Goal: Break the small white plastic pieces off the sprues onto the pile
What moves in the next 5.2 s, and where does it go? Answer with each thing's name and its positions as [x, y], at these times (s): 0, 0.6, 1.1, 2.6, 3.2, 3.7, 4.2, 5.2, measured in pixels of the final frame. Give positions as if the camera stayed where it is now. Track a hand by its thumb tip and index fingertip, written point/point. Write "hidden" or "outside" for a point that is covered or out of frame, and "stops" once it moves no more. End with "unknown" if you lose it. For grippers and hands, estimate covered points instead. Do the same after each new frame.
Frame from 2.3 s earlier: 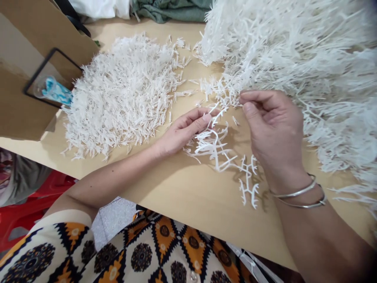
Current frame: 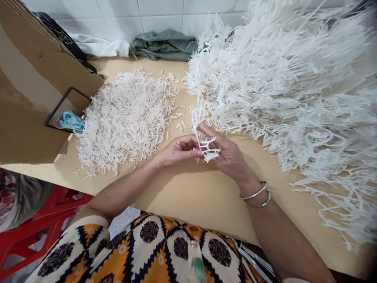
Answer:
white branched plastic sprue: [204, 137] [177, 113] [197, 120] [190, 120] [192, 120] [187, 116] [193, 118] [192, 118]
left hand: [204, 154]/[205, 150] [177, 118]/[170, 100] [203, 142]/[193, 110] [203, 144]/[197, 114] [204, 145]/[201, 118] [199, 139]/[196, 121] [205, 142]/[200, 142] [205, 141]/[199, 142]
right hand: [204, 144]/[198, 124] [210, 140]/[207, 124] [205, 140]/[210, 123] [205, 141]/[206, 140] [209, 138]/[213, 132] [208, 141]/[205, 130] [208, 140]/[208, 140] [217, 133]/[214, 131]

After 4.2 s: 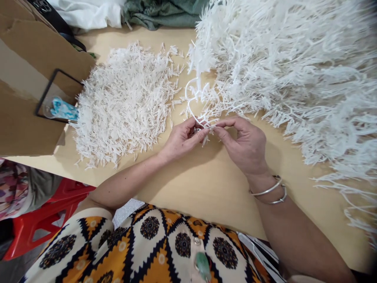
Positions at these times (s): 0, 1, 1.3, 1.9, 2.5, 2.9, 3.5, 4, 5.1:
white branched plastic sprue: [199, 102] [198, 101] [204, 102] [204, 104] [204, 104] [210, 116] [204, 103] [204, 103] [204, 107]
left hand: [212, 131]/[206, 132] [213, 129]/[205, 132] [214, 131]/[208, 131] [214, 135]/[207, 135] [213, 134]/[206, 137] [216, 141]/[210, 142] [214, 135]/[206, 134] [212, 134]/[207, 134] [211, 131]/[207, 131]
right hand: [216, 128]/[216, 129] [228, 120]/[224, 118] [218, 129]/[213, 125] [215, 128]/[217, 133] [214, 130]/[216, 131] [223, 122]/[227, 125] [217, 130]/[214, 124] [215, 132]/[212, 135] [215, 131]/[214, 132]

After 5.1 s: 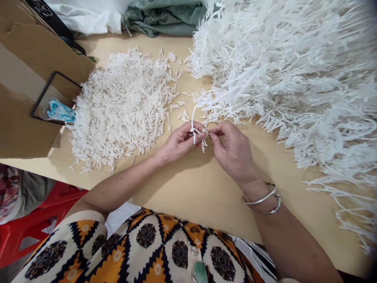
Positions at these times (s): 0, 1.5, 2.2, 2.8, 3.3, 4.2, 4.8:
white branched plastic sprue: [200, 112] [194, 107] [199, 112] [191, 107] [195, 111] stops
left hand: [207, 135]/[204, 135] [205, 129]/[199, 130] [214, 141]/[203, 139] [205, 129]/[196, 133] [210, 138]/[198, 136] [208, 135]/[197, 135] [209, 135]/[198, 135]
right hand: [212, 135]/[211, 136] [215, 132]/[218, 129] [215, 136]/[215, 129] [221, 128]/[218, 123] [214, 135]/[215, 135] [223, 125]/[221, 123] [213, 135]/[212, 135]

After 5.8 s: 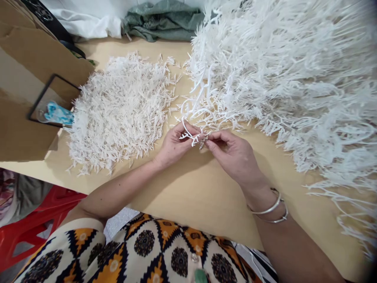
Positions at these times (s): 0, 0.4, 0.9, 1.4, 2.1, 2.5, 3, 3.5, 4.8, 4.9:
white branched plastic sprue: [192, 112] [191, 114] [194, 117] [188, 111] [178, 100] [179, 97] [173, 90] [177, 159] [174, 173] [174, 174]
small cluster of white plastic pieces: hidden hidden hidden hidden [198, 145] [198, 145] [198, 145] [198, 145] [178, 140] [182, 136]
left hand: [208, 142]/[197, 138] [206, 139]/[196, 138] [207, 142]/[196, 140] [201, 130]/[192, 133] [190, 119]/[181, 124] [187, 119]/[178, 123] [196, 132]/[182, 122] [171, 195]/[169, 188] unknown
right hand: [205, 142]/[204, 143] [208, 141]/[210, 142] [219, 134]/[218, 136] [212, 137]/[211, 134] [206, 140]/[200, 138] [234, 125]/[231, 120] [209, 134]/[215, 121] [215, 134]/[209, 124] [169, 142]/[171, 119] [169, 139]/[173, 116]

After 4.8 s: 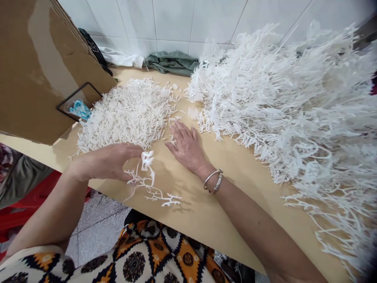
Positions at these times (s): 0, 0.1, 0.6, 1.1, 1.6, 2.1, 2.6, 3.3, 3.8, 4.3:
white branched plastic sprue: [166, 165] [166, 166] [227, 183] hidden hidden hidden hidden hidden hidden hidden
right hand: [166, 143]/[171, 125] [167, 140]/[172, 123] [192, 123]/[186, 118] [187, 125]/[183, 122] [196, 120]/[192, 120] [199, 120]/[194, 119] [199, 121]/[195, 121] [238, 109]/[241, 100] [218, 120]/[214, 112] [229, 115]/[226, 101]

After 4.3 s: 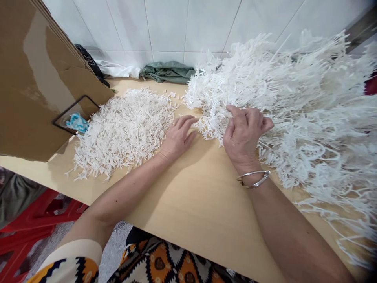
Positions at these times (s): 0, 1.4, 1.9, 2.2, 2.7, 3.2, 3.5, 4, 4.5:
white plastic sprue with dense fronds: hidden [202, 112] [175, 202] [190, 175] [194, 166] [192, 166] [193, 163] [216, 177] [213, 175]
left hand: [195, 130]/[196, 123] [186, 115]/[195, 134] [185, 184]/[174, 198] [188, 152]/[185, 166] [202, 171]/[197, 168] [190, 153]/[187, 143] [187, 150]/[186, 141] [196, 162]/[197, 158] [196, 163]/[194, 159]
right hand: [230, 121]/[225, 107] [266, 93]/[243, 93] [245, 102]/[234, 97] [232, 114]/[226, 104] [194, 155]/[197, 142] [197, 162]/[191, 161] [186, 168]/[195, 152] [212, 175]/[213, 176] [208, 154]/[208, 146]

